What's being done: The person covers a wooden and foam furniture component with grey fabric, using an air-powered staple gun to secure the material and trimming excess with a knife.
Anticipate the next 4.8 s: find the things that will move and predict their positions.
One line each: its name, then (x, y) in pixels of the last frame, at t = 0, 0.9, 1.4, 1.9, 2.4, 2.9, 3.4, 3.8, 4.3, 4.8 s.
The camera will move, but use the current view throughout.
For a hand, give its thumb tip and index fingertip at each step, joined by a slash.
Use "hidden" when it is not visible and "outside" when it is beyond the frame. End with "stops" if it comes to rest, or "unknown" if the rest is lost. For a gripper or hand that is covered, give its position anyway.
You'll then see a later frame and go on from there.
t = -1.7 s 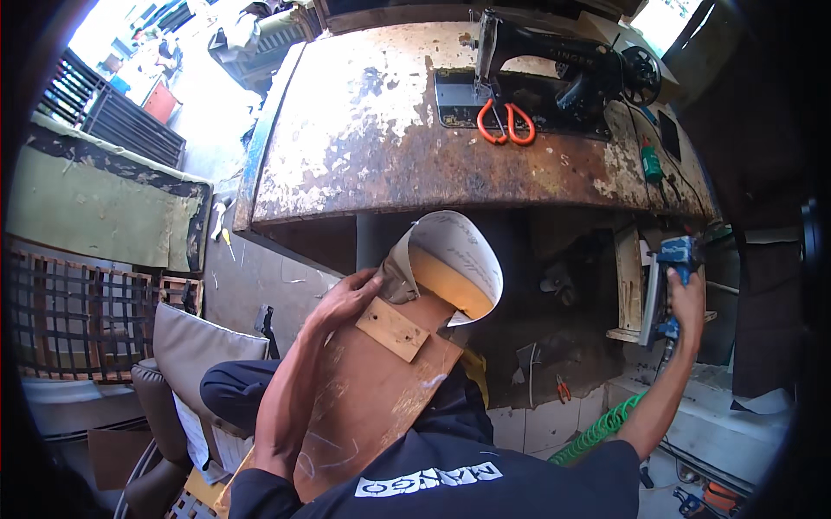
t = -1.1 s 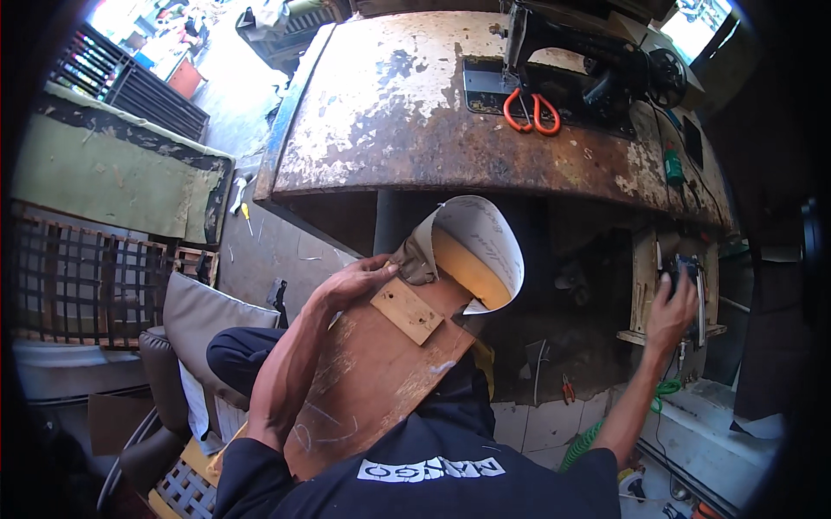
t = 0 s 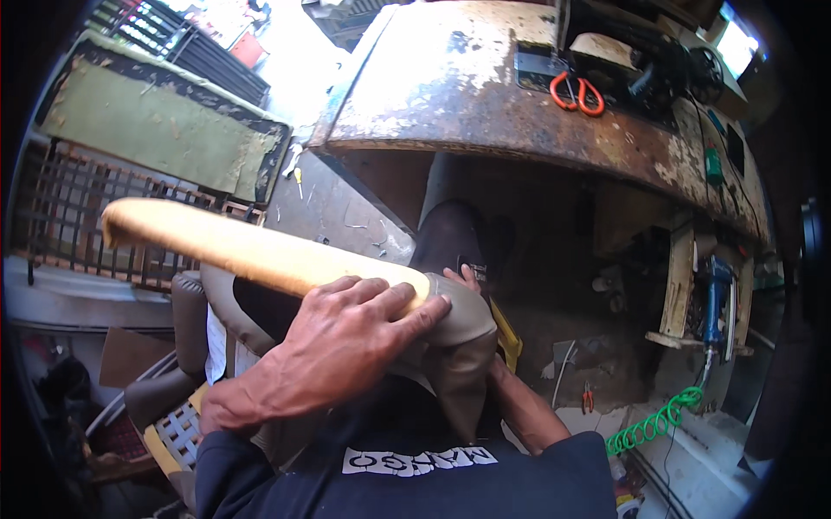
foam-padded wooden panel: (279, 259) (436, 115) (418, 136) (400, 149) (418, 141) (504, 109) (492, 130) (494, 131) (490, 130) (474, 118)
grey fabric cover: (457, 350) (399, 322) (398, 294) (394, 305) (398, 306) (464, 324) (453, 339) (458, 330) (449, 328) (440, 324)
left hand: (384, 337)/(445, 294) (421, 278)/(481, 276) (349, 228)/(355, 183) (328, 257)/(323, 247) (363, 250)/(369, 224) (505, 255)/(516, 237) (511, 271)/(505, 260) (510, 263)/(504, 250) (463, 264)/(445, 259) (477, 267)/(460, 261)
right hand: (437, 321)/(452, 275) (433, 317)/(462, 275) (438, 329)/(469, 276) (460, 324)/(471, 269) (468, 291)/(466, 272) (476, 280)/(479, 237) (482, 313)/(479, 279) (542, 276)/(519, 243) (522, 279)/(515, 240) (510, 253)/(501, 218)

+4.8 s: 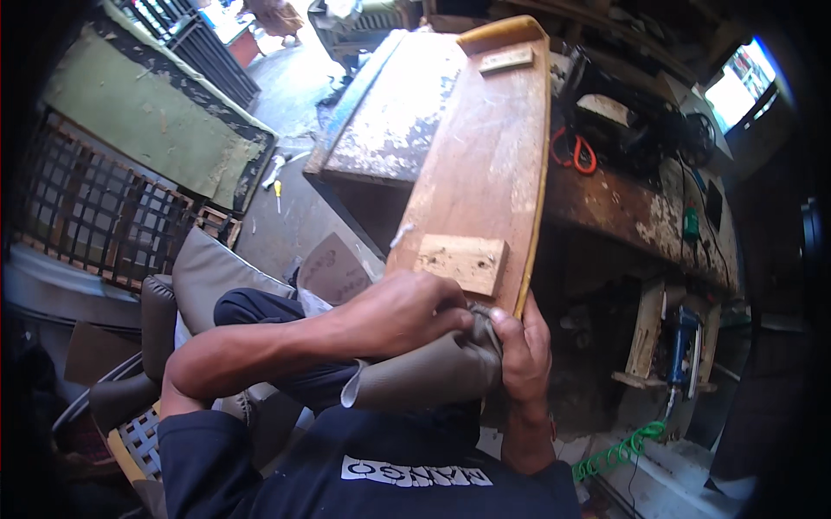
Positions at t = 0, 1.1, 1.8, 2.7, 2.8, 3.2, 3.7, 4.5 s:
foam-padded wooden panel: (480, 175) (432, 181) (423, 207) (433, 207) (431, 208) (434, 208) stops
grey fabric cover: (428, 370) (403, 379) (407, 382) stops
dark-handled pliers: hidden hidden (706, 252) (599, 305) (516, 335) (472, 351) (471, 341) (462, 339)
left hand: (468, 321)/(450, 310) (428, 341)/(413, 341) (418, 337)/(409, 334) (422, 336)/(413, 333) (421, 336)/(411, 333) (423, 335)/(415, 333) stops
right hand: (500, 311)/(492, 274) (552, 181)/(560, 184) (698, 248)/(712, 248) (587, 334)/(597, 307) (519, 368)/(523, 350) (476, 367)/(478, 368) (470, 356)/(494, 355) (459, 350)/(485, 354)

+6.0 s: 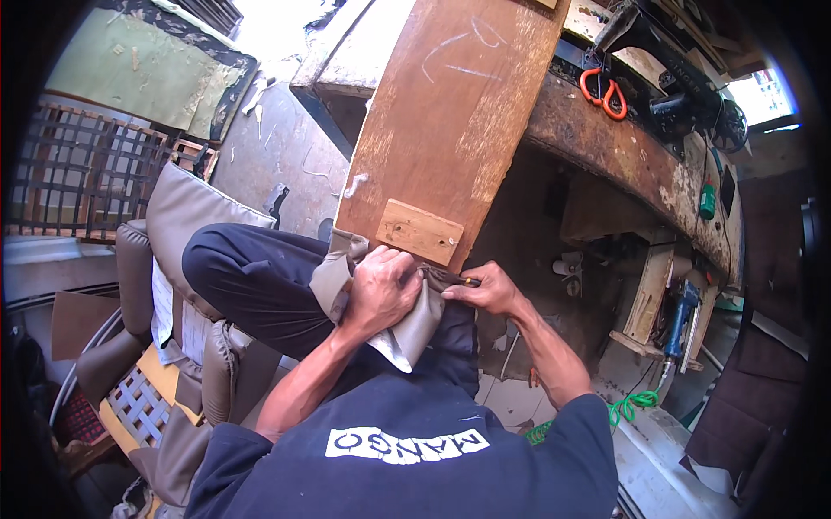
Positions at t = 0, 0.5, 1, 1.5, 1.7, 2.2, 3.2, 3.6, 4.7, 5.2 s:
foam-padded wooden panel: (444, 130) (436, 128) (442, 128) (463, 125) (462, 110) (393, 76) (271, 225) (296, 239) (299, 221) (294, 234)
grey fabric cover: (409, 324) (391, 322) (408, 325) (446, 338) (441, 338) (380, 341) (362, 411) (353, 404) (343, 390) (330, 391)
dark-handled pliers: (460, 280) (456, 302) (642, 147) stops
left hand: (420, 272)/(409, 271) (404, 277)/(398, 268) (432, 287)/(425, 275) (480, 304)/(478, 278) (470, 306)/(465, 280) (412, 302)/(419, 287) (368, 388)/(366, 387) (351, 369)/(353, 369) (336, 361)/(342, 337) (333, 358)/(340, 343)
right hand: (445, 293)/(457, 296) (450, 315)/(473, 314) (632, 170)/(650, 162) (494, 229)/(475, 199) (489, 226)/(479, 194) (403, 204)/(416, 116) (343, 341)/(339, 251) (335, 327)/(335, 239) (385, 312)/(368, 293) (367, 368)/(349, 333)

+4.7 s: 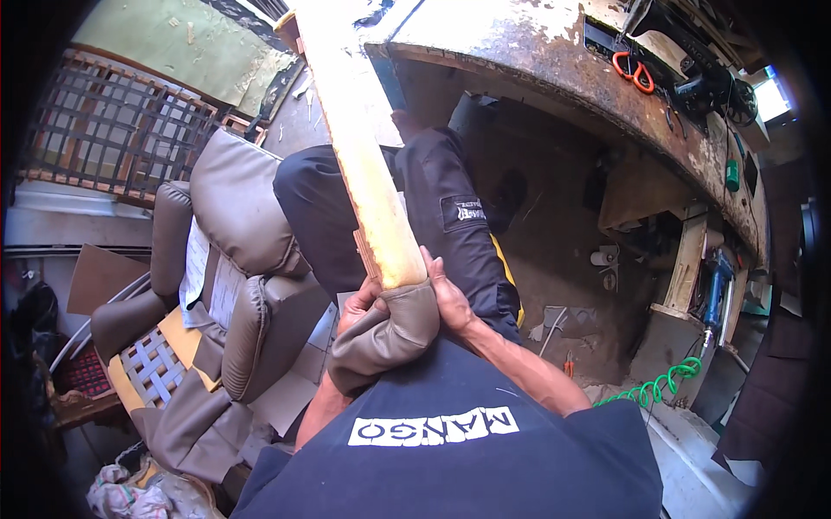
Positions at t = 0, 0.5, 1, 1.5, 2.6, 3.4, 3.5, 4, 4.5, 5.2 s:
foam-padded wooden panel: (364, 162) (359, 173) (372, 181) (376, 184) (366, 144) (364, 119) (364, 125) (375, 152) (375, 149) (414, 146)
grey fabric cover: (390, 333) (375, 335) (382, 331) (384, 332) (367, 312) (391, 260) (385, 263) (380, 282) (371, 284) (463, 289)
left hand: (387, 299)/(395, 278) (383, 300)/(392, 285) (379, 303)/(388, 290) (380, 298)/(393, 283) (377, 282)/(381, 274) (369, 217)/(369, 238) (366, 224)/(370, 242) (355, 250)/(352, 270) (347, 249)/(352, 270) (454, 246)/(436, 255)
right hand: (440, 259)/(420, 250) (429, 283)/(413, 248) (421, 292)/(424, 287) (410, 284)/(412, 288) (383, 255)/(386, 263) (388, 197)/(404, 221) (382, 202)/(402, 225) (428, 214)/(438, 169) (392, 261)/(414, 219) (713, 267)/(733, 270)

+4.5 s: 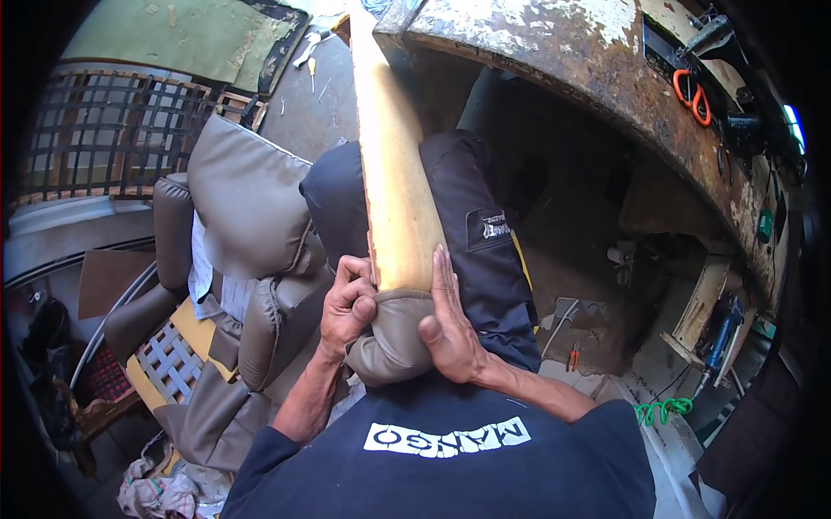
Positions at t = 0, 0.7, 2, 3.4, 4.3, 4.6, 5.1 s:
foam-padded wooden panel: (396, 175) (445, 176) (393, 170) (392, 183) (391, 181) (392, 179) (401, 176)
grey fabric cover: (396, 337) (488, 338) (480, 339) (473, 337) (476, 332) (472, 341) (484, 338)
blue air staple gun: (725, 335) (730, 326) (523, 308) (542, 265) (526, 269) (525, 272) (533, 274)
left hand: (370, 306)/(374, 310) (483, 294)/(464, 301) (479, 284)/(470, 280) (477, 296)/(463, 282) (467, 298)/(463, 288) (469, 304)/(478, 292) (486, 311)/(484, 291)
right hand: (420, 327)/(441, 253) (727, 302)/(745, 308) (546, 318)/(532, 297) (513, 292)/(524, 282) (503, 299)/(520, 283) (499, 302)/(521, 277) (504, 304)/(532, 276)

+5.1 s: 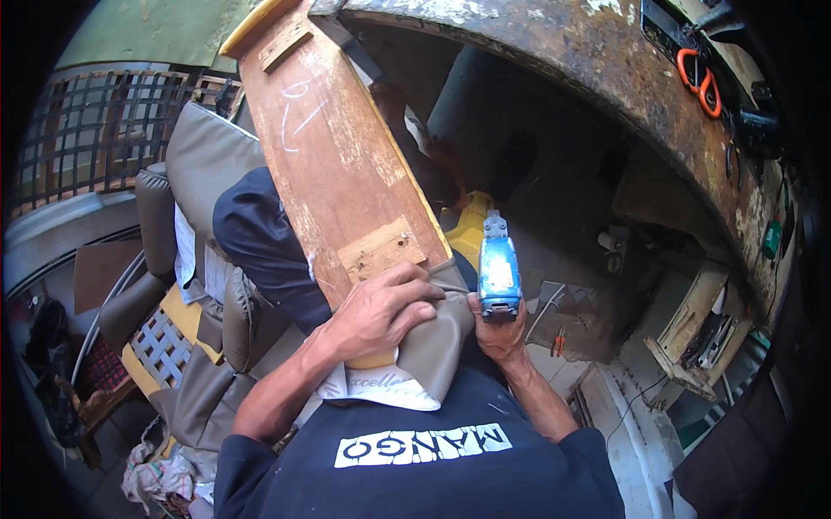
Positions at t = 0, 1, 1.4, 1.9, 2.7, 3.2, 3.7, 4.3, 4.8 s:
foam-padded wooden panel: (340, 169) (337, 173) (334, 177) (333, 165) (334, 174) (345, 168) (337, 162) (335, 137) (502, 176)
grey fabric cover: (428, 344) (418, 349) (423, 346) (421, 336) (408, 329) (411, 325) (435, 322) (455, 339) (446, 354)
blue air staple gun: (497, 269) (585, 263) (740, 165) (709, 119) stops
left hand: (430, 316)/(432, 291) (421, 356)/(423, 314) (420, 347)/(432, 319) (404, 317)/(406, 304) (402, 338)/(399, 329) (388, 342)/(407, 316) (452, 329)/(435, 348) (475, 395)/(434, 385) (453, 399)/(430, 377)
right hand: (462, 301)/(497, 271) (553, 286)/(568, 274) (721, 182)/(750, 164) (630, 102)/(668, 76) (379, 245)/(402, 164) (388, 249)/(398, 164) (413, 248)/(408, 167) (453, 287)/(454, 199) (507, 307)/(546, 232)

